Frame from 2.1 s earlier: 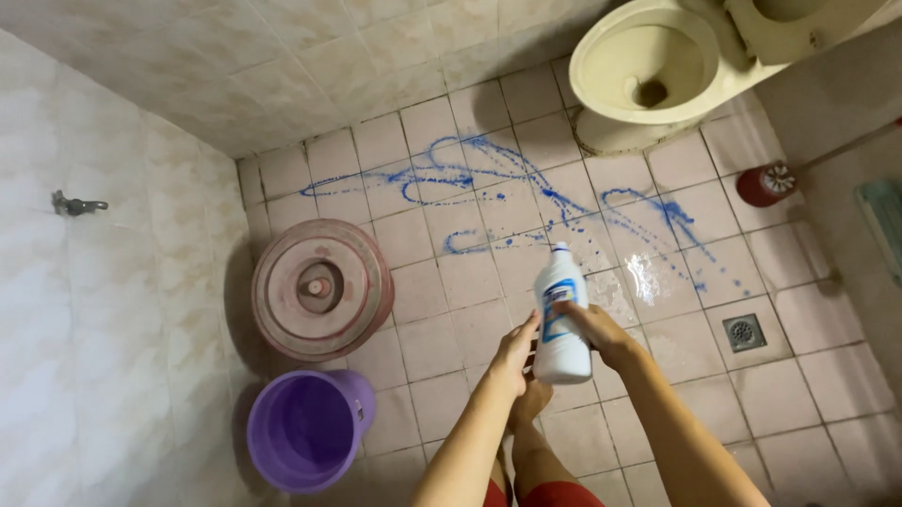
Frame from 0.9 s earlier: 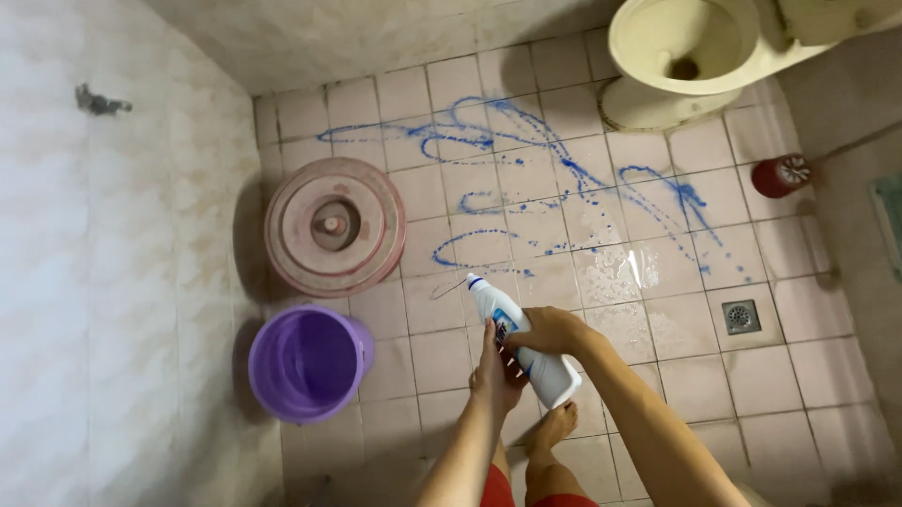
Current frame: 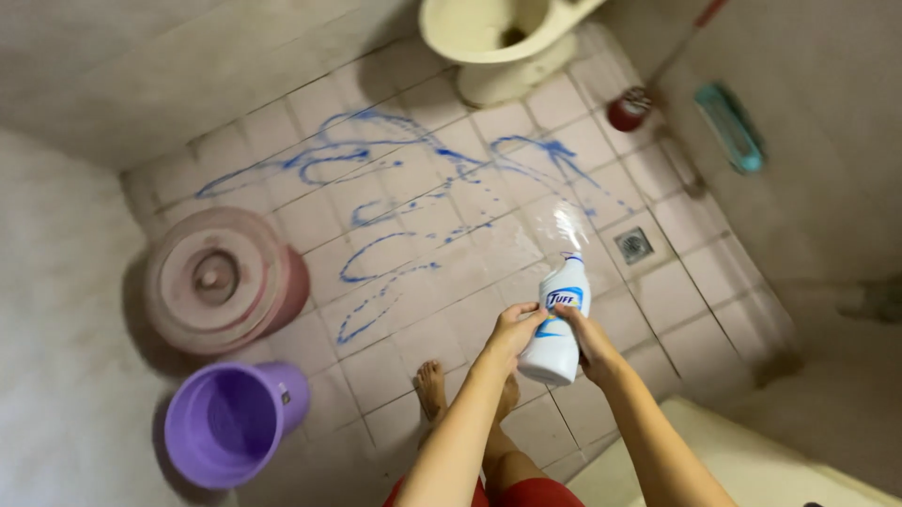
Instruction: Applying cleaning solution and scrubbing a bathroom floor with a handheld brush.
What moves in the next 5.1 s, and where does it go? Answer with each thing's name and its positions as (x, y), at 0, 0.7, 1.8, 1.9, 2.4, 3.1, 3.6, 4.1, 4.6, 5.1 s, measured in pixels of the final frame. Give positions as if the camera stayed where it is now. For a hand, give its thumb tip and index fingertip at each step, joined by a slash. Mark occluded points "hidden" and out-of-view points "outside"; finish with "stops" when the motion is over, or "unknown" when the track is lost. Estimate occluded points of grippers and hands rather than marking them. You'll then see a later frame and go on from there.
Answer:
white cleaner bottle: (558, 323) (685, 394) (637, 496) (627, 505) outside outside outside (503, 417) (501, 363) (506, 288)
left hand: (545, 310)/(542, 307) (669, 378)/(664, 371) (629, 479)/(626, 468) (619, 488)/(618, 477) outside outside (496, 501)/(488, 499) (512, 386)/(501, 404) (509, 357)/(511, 348) (502, 308)/(509, 265)
right hand: (559, 307)/(549, 316) (704, 381)/(674, 374) (656, 492)/(632, 482) (647, 502)/(625, 491) outside outside outside (519, 414)/(502, 411) (495, 363)/(501, 357) (567, 340)/(582, 313)

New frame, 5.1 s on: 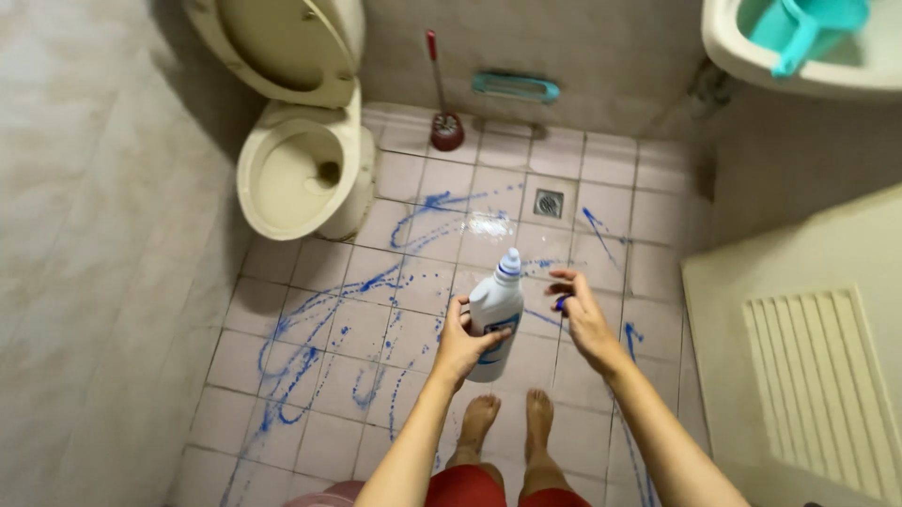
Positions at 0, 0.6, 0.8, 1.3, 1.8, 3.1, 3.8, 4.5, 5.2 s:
white cleaner bottle: (495, 317) (492, 311) (498, 306) (499, 305) (499, 297) (546, 252) (826, 317) outside hidden
blue bottle cap: (562, 303) (513, 266) (525, 270) (524, 271) (530, 262) (596, 219) outside outside hidden
left hand: (507, 331)/(480, 301) (510, 334)/(471, 306) (515, 333)/(476, 305) (520, 331)/(479, 306) (516, 323)/(480, 294) (566, 284)/(535, 248) (827, 350)/(844, 295) outside outside
right hand: (564, 302)/(551, 276) (512, 274)/(503, 259) (503, 265)/(525, 255) (523, 268)/(529, 259) (523, 268)/(535, 255) (592, 236)/(602, 208) (820, 340)/(849, 311) outside unknown

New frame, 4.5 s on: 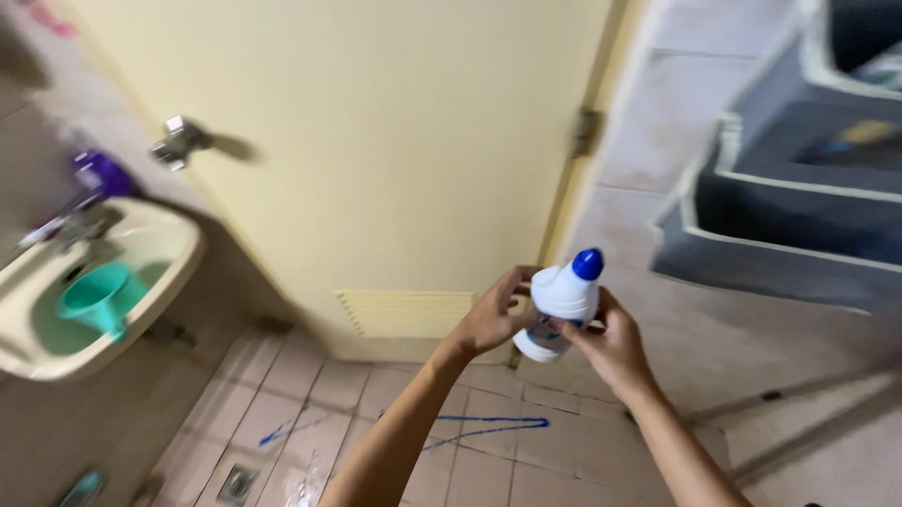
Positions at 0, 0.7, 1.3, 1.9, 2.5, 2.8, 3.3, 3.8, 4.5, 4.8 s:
white cleaner bottle: (558, 307) outside (711, 249) (705, 273) (571, 403) stops
blue bottle cap: (588, 263) outside (731, 216) (732, 248) (518, 330) stops
long-handled green scrub brush: (772, 396) (772, 396) (772, 396) (772, 396) (772, 396) (772, 396) (772, 396) (772, 396) outside outside
gray flat mop: (825, 437) (825, 437) (825, 437) (825, 437) (825, 437) (825, 437) (825, 437) (825, 437) outside outside
left hand: (542, 316)/(541, 272) (658, 235)/(647, 235) (668, 285)/(656, 236) (677, 288)/(651, 246) (656, 422)/(652, 409) outside outside outside/(839, 502) outside outside
right hand: (556, 323)/(571, 291) (837, 275)/(891, 225) (684, 263)/(729, 230) (696, 298)/(738, 273) (765, 481)/(786, 465) outside outside outside outside outside

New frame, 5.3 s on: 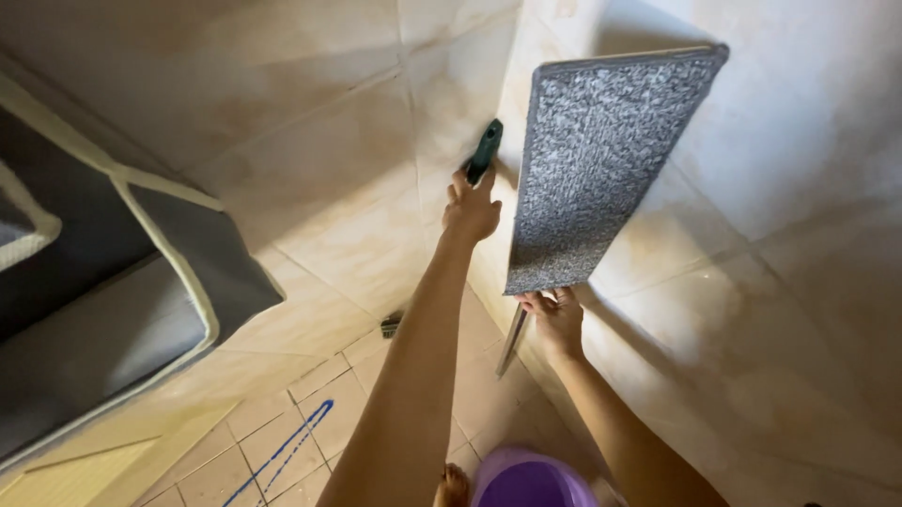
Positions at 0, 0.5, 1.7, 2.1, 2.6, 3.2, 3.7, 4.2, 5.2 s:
long-handled green scrub brush: (458, 201) (405, 271) (265, 502) (258, 500) outside outside outside outside outside
gray flat mop: (557, 265) (525, 297) (437, 314) (417, 289) (417, 289) (417, 289) (417, 289) hidden hidden
left hand: (499, 206)/(498, 168) (438, 273)/(422, 227) (269, 499)/(272, 445) (261, 499)/(261, 446) outside outside outside outside outside
right hand: (531, 284)/(534, 275) (511, 314)/(517, 300) (438, 311)/(442, 304) (438, 315)/(446, 282) (350, 432)/(346, 443) outside outside outside outside

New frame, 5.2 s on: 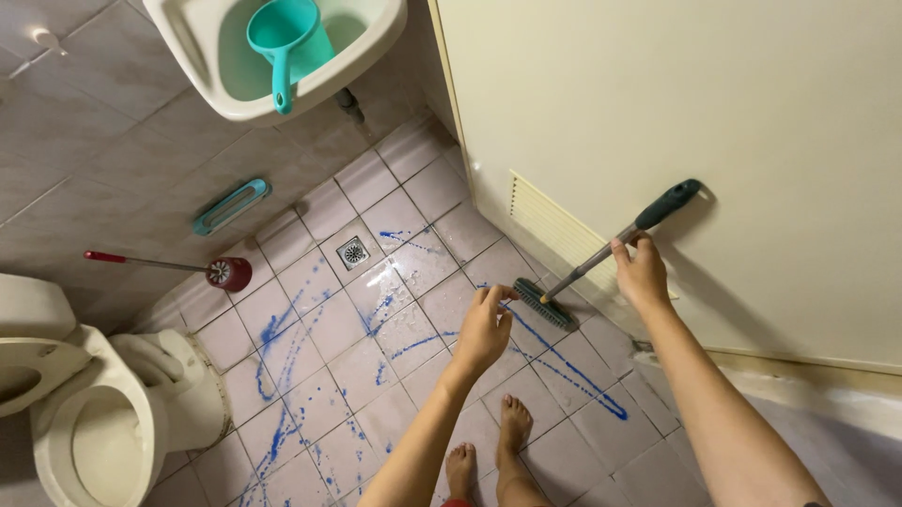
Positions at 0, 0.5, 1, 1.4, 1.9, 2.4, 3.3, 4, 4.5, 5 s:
long-handled green scrub brush: (606, 252) (615, 247) (649, 254) (649, 254) (649, 254) (649, 254) (649, 254) (649, 254) hidden hidden
teal water dipper: (287, 38) (287, 38) (287, 38) (326, 39) (338, 35) (327, 15) (265, 278) outside outside outside
left hand: (509, 313)/(514, 295) (464, 256)/(462, 240) (377, 151)/(358, 134) (358, 111)/(340, 89) (369, 105)/(351, 85) (356, 86)/(345, 68) (372, 344)/(355, 343) outside outside outside
right hand: (615, 241)/(630, 233) (565, 275)/(564, 266) (460, 191)/(450, 189) (417, 162)/(411, 165) (421, 163)/(415, 175) (420, 164)/(414, 170) (338, 321)/(331, 315) outside outside outside

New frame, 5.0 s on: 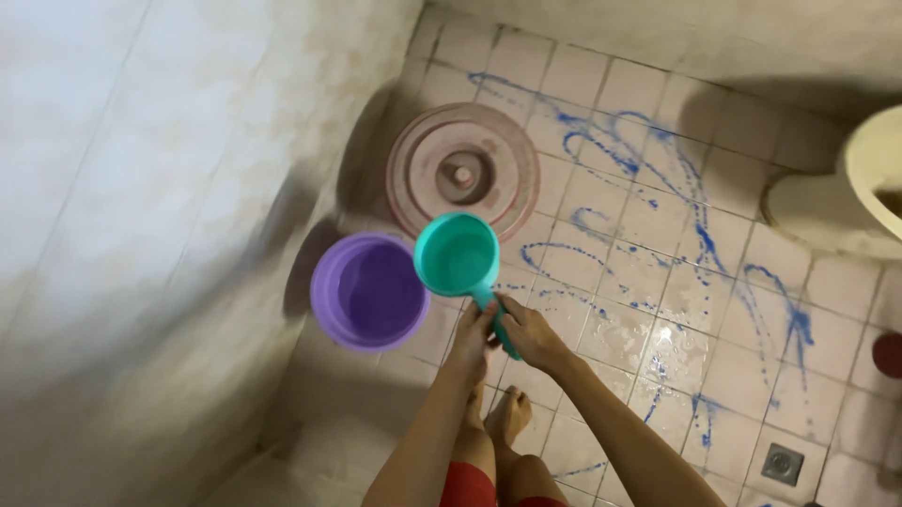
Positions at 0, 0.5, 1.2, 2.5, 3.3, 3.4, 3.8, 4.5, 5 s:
teal water dipper: (458, 258) (366, 299) (362, 292) (557, 302) (472, 310) (477, 315) (562, 341) (628, 312) (701, 256)
left hand: (492, 303)/(498, 300) (401, 327)/(395, 324) (384, 319)/(382, 322) (519, 347)/(506, 366) (450, 355)/(442, 380) (453, 358)/(444, 382) (513, 378)/(491, 389) (572, 349)/(553, 368) (616, 285)/(584, 295)
right hand: (505, 312)/(493, 298) (481, 315)/(472, 303) (491, 298)/(482, 291) (544, 266)/(547, 272) (608, 264)/(604, 257) (573, 284)/(568, 278) (527, 309)/(529, 309) (782, 218)/(780, 199) (650, 247)/(643, 238)

